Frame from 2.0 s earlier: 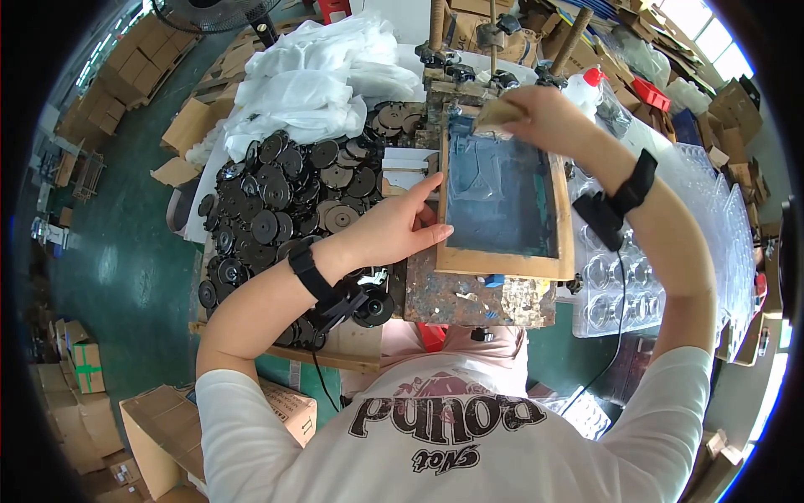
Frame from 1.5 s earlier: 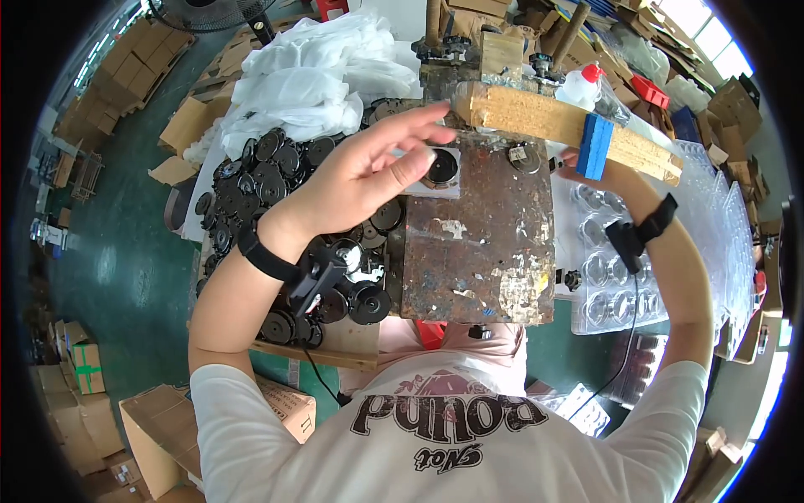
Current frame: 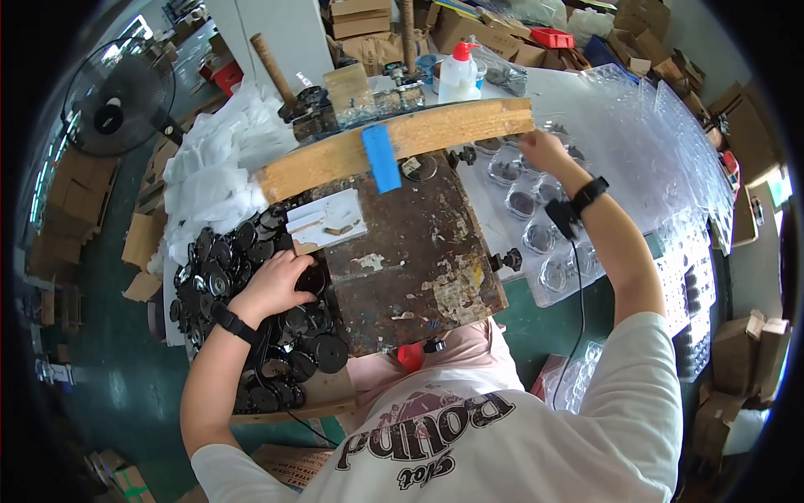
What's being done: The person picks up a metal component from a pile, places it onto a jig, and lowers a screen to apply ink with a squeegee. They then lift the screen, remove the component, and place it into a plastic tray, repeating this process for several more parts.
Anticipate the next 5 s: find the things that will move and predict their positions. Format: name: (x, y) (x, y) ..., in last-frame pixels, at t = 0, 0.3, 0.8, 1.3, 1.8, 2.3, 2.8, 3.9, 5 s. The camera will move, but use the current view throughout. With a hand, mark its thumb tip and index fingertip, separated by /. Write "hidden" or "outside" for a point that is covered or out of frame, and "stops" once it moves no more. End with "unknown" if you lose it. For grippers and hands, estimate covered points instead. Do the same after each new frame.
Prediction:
wooden printing screen: (392, 138) (392, 138) (392, 138) (392, 138) (392, 138) (395, 121) (395, 200) (407, 199) (412, 139)
wooden squeegee: (348, 92) (348, 92) (348, 92) (348, 92) (348, 92) (348, 92) (348, 92) (364, 126) (349, 91)
black metal disc: (309, 279) (310, 280) (315, 228) (345, 210) (342, 211) (328, 222) hidden hidden (375, 183)
left hand: (309, 299)/(310, 265) (311, 294)/(309, 265) (316, 226)/(313, 214) (355, 212)/(349, 196) (341, 219)/(348, 195) (315, 172)/(307, 143) (359, 250)/(347, 221) (350, 265)/(338, 223) (281, 294)/(280, 276)
right hand: (519, 149)/(525, 139) (505, 190)/(512, 171) (508, 189)/(514, 173) (507, 191)/(514, 174) (507, 191)/(513, 174) (513, 183)/(513, 173) (401, 105)/(390, 76) (408, 108)/(395, 86) (376, 194)/(380, 181)

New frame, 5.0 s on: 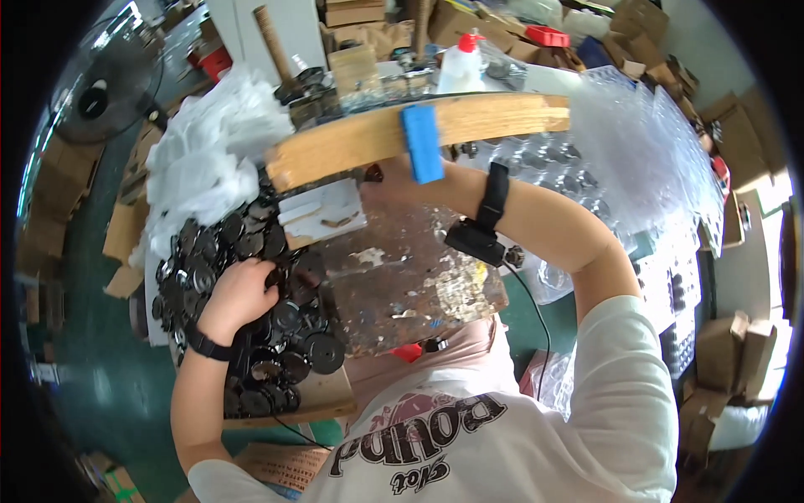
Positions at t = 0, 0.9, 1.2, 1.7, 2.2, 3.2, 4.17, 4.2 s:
wooden printing screen: (415, 128) (421, 122) (426, 121) (438, 121) (433, 133) (396, 206) (417, 125) (419, 120)
wooden squeegee: (354, 72) (354, 72) (354, 72) (354, 72) (354, 72) (346, 145) (354, 72) (354, 72)
black metal disc: (273, 278) (314, 210) (345, 196) (343, 201) (344, 196) hidden (307, 222) (307, 222)
left hand: (271, 290)/(270, 270) (313, 209)/(316, 187) (348, 203)/(345, 175) (334, 215)/(342, 187) (348, 202)/(344, 178) (361, 275)/(338, 227) (298, 228)/(299, 175) (297, 230)/(299, 184)
right hand: (374, 185)/(378, 171) (536, 104)/(536, 103) (506, 86)/(497, 86) (490, 64)/(477, 75) (485, 81)/(474, 84) (375, 157)/(366, 141) (477, 141)/(476, 123) (464, 157)/(465, 138)

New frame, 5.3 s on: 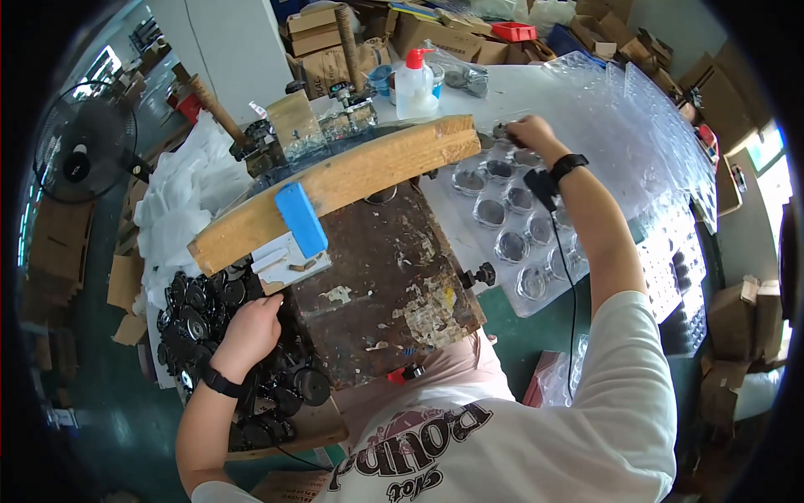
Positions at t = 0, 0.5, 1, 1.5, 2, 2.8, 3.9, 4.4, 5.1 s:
wooden printing screen: (337, 176) (345, 166) (216, 257) (235, 249) (178, 300) (307, 273) (301, 218) (329, 176) (329, 176)
wooden squeegee: (293, 122) (293, 122) (293, 122) (293, 122) (293, 122) (311, 175) (291, 122) stops
black metal disc: hidden (276, 285) (316, 238) (311, 243) (310, 242) hidden (258, 279) (264, 271) (453, 170)
left hand: (275, 321)/(278, 302) (268, 279)/(272, 272) (317, 238)/(315, 223) (303, 254)/(304, 234) (306, 251)/(308, 229) (332, 300)/(305, 254) (253, 273)/(245, 215) (255, 325)/(249, 304) (236, 295)/(238, 285)
right hand: (509, 131)/(514, 136) (534, 104)/(531, 104) (477, 101)/(465, 94) (433, 82)/(418, 88) (455, 90)/(434, 86) (340, 172)/(326, 153) (430, 113)/(428, 96) (308, 248)/(302, 222) (451, 168)/(454, 158)

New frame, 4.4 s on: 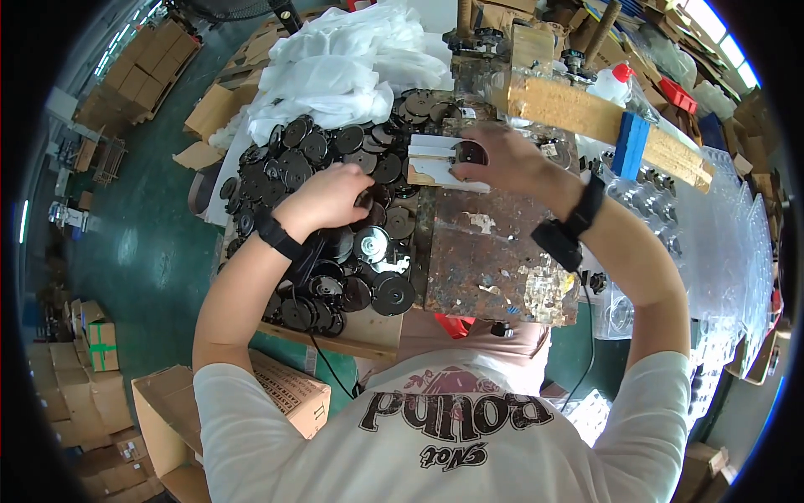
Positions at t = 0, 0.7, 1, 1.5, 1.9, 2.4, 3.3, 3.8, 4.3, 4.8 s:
wooden printing screen: (603, 119) (603, 119) (603, 119) (603, 119) (598, 126) (535, 180) (535, 183) (602, 122) stops
wooden squeegee: (533, 49) (533, 49) (533, 49) (533, 49) (533, 49) (533, 91) (529, 100) (535, 51) stops
black metal disc: (469, 156) (622, 183) (618, 198) stops
black metal disc: hidden (369, 171) (419, 159) (474, 154) (470, 160) hidden hidden (470, 157) (471, 152) (521, 192)
left hand: (367, 205)/(372, 183) (364, 166)/(370, 158) (421, 145)/(423, 138) (479, 156)/(476, 141) (463, 163)/(474, 142) (469, 202)/(464, 155) (476, 212)/(471, 157) (407, 134)/(410, 104) (367, 164)/(367, 148) (364, 160)/(367, 130)
right hand: (467, 164)/(471, 139) (609, 179)/(612, 173) (629, 181)/(631, 174) (644, 166)/(643, 151) (664, 121)/(649, 114) (570, 119)/(563, 92) (555, 108)/(548, 82) (564, 167)/(569, 151) (463, 158)/(467, 142) (517, 178)/(513, 170)

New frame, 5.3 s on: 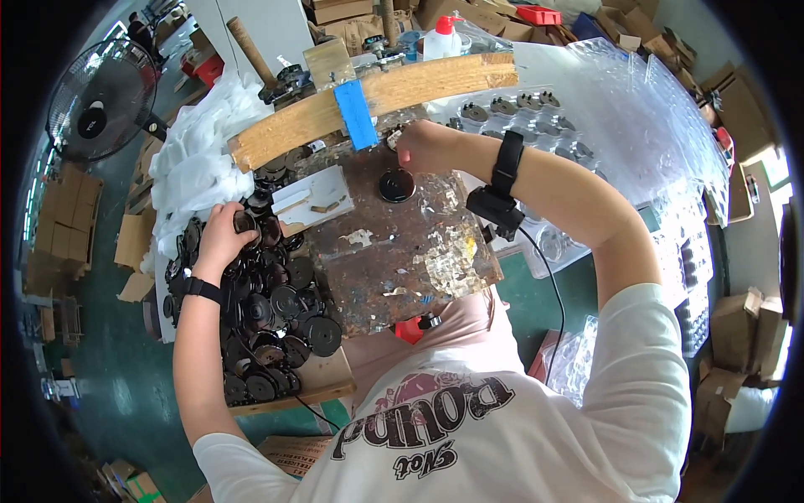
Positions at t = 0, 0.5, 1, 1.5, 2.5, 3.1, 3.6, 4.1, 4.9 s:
wooden printing screen: (371, 98) (371, 98) (371, 98) (381, 101) (371, 191) (369, 185) (373, 100) stops
wooden squeegee: (329, 64) (329, 64) (329, 64) (329, 64) (327, 133) (344, 110) (323, 67) stops
black metal disc: (397, 185) (428, 163) (512, 170) stops
black metal disc: (244, 224) (225, 235) (273, 210) (335, 185) hidden hidden (321, 189) (331, 172) (532, 205)
left hand: (252, 235)/(241, 212) (229, 231)/(226, 220) (281, 213)/(281, 183) (335, 190)/(333, 164) (349, 247)/(326, 202) (335, 237)/(318, 185) (274, 215)/(264, 185) (264, 249)/(255, 224) (256, 243)/(254, 229)
right hand: (414, 167)/(412, 166) (447, 160)/(447, 155) (530, 163)/(530, 160) (494, 73)/(489, 68) (356, 137)/(344, 124) (376, 98)/(360, 78) (409, 150)/(406, 134) (339, 184)/(343, 173) (530, 187)/(525, 175)

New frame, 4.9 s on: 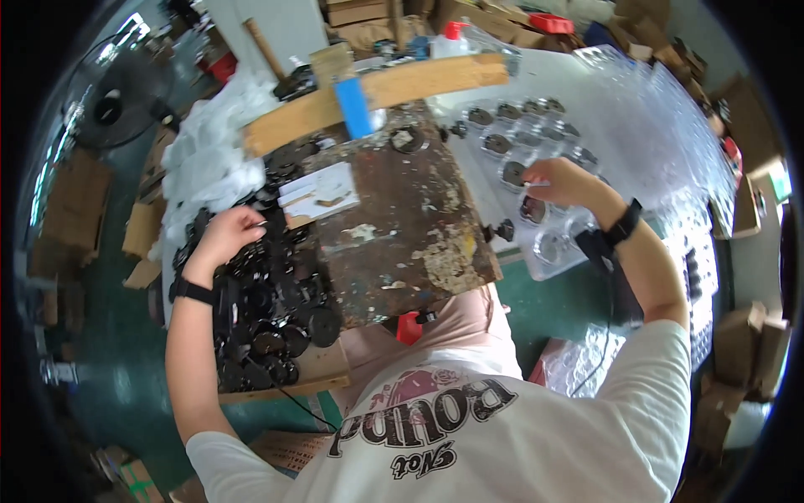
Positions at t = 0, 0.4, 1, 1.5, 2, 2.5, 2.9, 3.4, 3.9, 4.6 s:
wooden printing screen: (373, 93) (373, 93) (388, 100) (375, 185) (376, 185) (363, 98) (374, 97) stops
wooden squeegee: (332, 65) (332, 65) (332, 65) (342, 118) (343, 162) (332, 68) stops
black metal disc: (268, 230) (333, 179) (335, 184) (325, 186) (311, 188) (292, 191) (289, 189) (357, 150) (544, 135) hidden
black metal disc: hidden hidden hidden hidden hidden hidden hidden (280, 216) (280, 233) (330, 181)
left hand: (263, 234)/(262, 220) (340, 173)/(340, 162) (325, 203)/(334, 173) (348, 233)/(330, 188) (350, 234)/(332, 188) (283, 186)/(284, 137) (288, 224)/(279, 204) (287, 238)/(280, 218) (280, 245)/(274, 226) (327, 188)/(331, 166)
right hand: (532, 190)/(527, 178) (526, 145)/(522, 138) (475, 89)/(448, 65) (360, 113)/(345, 100) (371, 162)/(355, 147) (463, 100)/(451, 84) (338, 187)/(337, 167) (396, 167)/(394, 155) (532, 128)/(537, 125) (525, 105)/(525, 100)

